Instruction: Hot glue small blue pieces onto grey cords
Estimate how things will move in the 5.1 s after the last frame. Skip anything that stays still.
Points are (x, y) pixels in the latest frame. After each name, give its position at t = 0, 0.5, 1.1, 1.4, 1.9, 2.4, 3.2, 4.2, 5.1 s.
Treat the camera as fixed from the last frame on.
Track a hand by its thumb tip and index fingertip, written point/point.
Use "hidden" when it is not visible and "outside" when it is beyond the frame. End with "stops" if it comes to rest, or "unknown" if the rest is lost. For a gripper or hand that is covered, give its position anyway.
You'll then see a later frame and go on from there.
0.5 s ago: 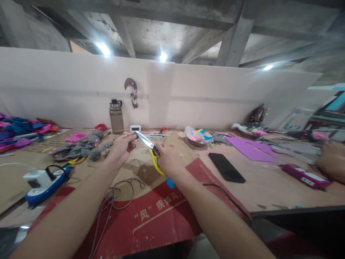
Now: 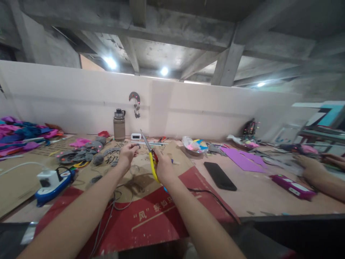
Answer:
scissors with yellow and red handles: (151, 153) (142, 152) (146, 151) (145, 152) (147, 152) (143, 152) (144, 154) stops
small grey felt piece: (139, 146) (138, 148) (132, 140) (130, 140) (135, 143) (131, 144) stops
left hand: (140, 146)/(139, 146) (140, 149)/(138, 147) (134, 143)/(132, 141) (135, 144)/(135, 142) (136, 144)/(135, 144) (135, 145)/(133, 145) (133, 146)/(131, 145) (132, 146)/(130, 145) (130, 145)/(126, 146)
right hand: (157, 161)/(151, 151) (143, 162)/(140, 146) (145, 159)/(147, 149) (146, 162)/(147, 150) (148, 159)/(148, 148) (145, 161)/(145, 151) (147, 161)/(146, 152) stops

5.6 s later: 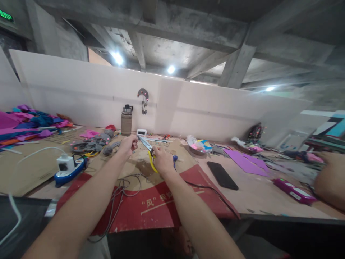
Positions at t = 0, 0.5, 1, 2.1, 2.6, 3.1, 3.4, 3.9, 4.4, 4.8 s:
scissors with yellow and red handles: (151, 149) (154, 146) (154, 145) hidden (155, 143) stops
small grey felt piece: (138, 137) (140, 136) (141, 135) (150, 138) (144, 134) stops
left hand: (138, 139)/(135, 139) (141, 138)/(138, 137) (142, 136)/(140, 134) (151, 138)/(149, 138) (148, 137)/(148, 137) (149, 137)/(149, 136) (149, 137)/(149, 136) (149, 137)/(150, 135) (148, 136)/(148, 135) (148, 135)/(146, 132)

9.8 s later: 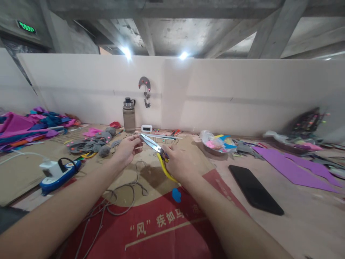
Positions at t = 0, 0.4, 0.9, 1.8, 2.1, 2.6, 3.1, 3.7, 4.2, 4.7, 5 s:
left hand: (143, 139)/(143, 137) (143, 137)/(142, 136) (140, 139)/(139, 138) (140, 140)/(139, 141) (140, 140)/(139, 141) (140, 142)/(139, 143) (140, 140)/(140, 141) (142, 141)/(142, 142) (144, 145)/(143, 145) stops
right hand: (168, 156)/(161, 146) (169, 156)/(164, 148) stops

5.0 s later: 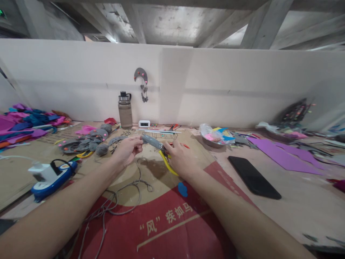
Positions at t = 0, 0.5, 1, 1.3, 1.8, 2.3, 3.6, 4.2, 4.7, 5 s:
scissors with yellow and red handles: (161, 147) (164, 145) (163, 146) (162, 146) (169, 140) (164, 141) (166, 145) stops
small grey felt piece: (143, 138) (145, 137) (146, 138) (144, 138) (147, 139) (146, 137) (141, 135) (142, 135) (136, 137) (136, 152)
left hand: (145, 143)/(143, 141) (145, 140)/(144, 138) (146, 143)/(147, 138) (145, 143)/(142, 143) (147, 142)/(146, 138) (147, 140)/(146, 135) (144, 140)/(141, 136) (141, 138)/(140, 135) (137, 133)/(138, 129) (143, 136)/(142, 133)

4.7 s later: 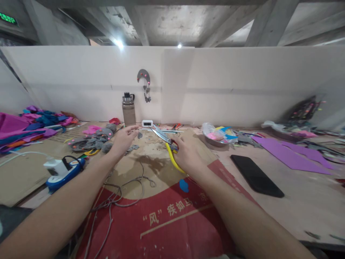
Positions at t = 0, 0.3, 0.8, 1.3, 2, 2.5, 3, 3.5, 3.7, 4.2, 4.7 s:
scissors with yellow and red handles: (170, 142) (170, 143) (170, 141) (163, 145) (165, 144) (153, 196) (150, 199) stops
small grey felt piece: (140, 135) (139, 150) (139, 150) (139, 150) (139, 150) (139, 150) (139, 150) (139, 150) (140, 151) (141, 142) (136, 137)
left hand: (140, 132)/(141, 128) (146, 135)/(145, 132) (142, 128)/(146, 132) (150, 136)/(149, 133) (129, 121)/(134, 127) (134, 128)/(134, 126) (129, 126)/(129, 126) (121, 120)/(124, 122) (122, 120)/(124, 123) (127, 124)/(129, 126) (134, 132)/(135, 137)
right hand: (174, 151)/(169, 140) (174, 150)/(169, 140) (174, 148)/(170, 136) (170, 151)/(165, 141) (168, 151)/(164, 141) (161, 204)/(148, 189) (154, 187)/(147, 184) (141, 149)/(140, 148) (142, 152)/(140, 152) (142, 141)/(139, 145) (140, 137)/(138, 138)

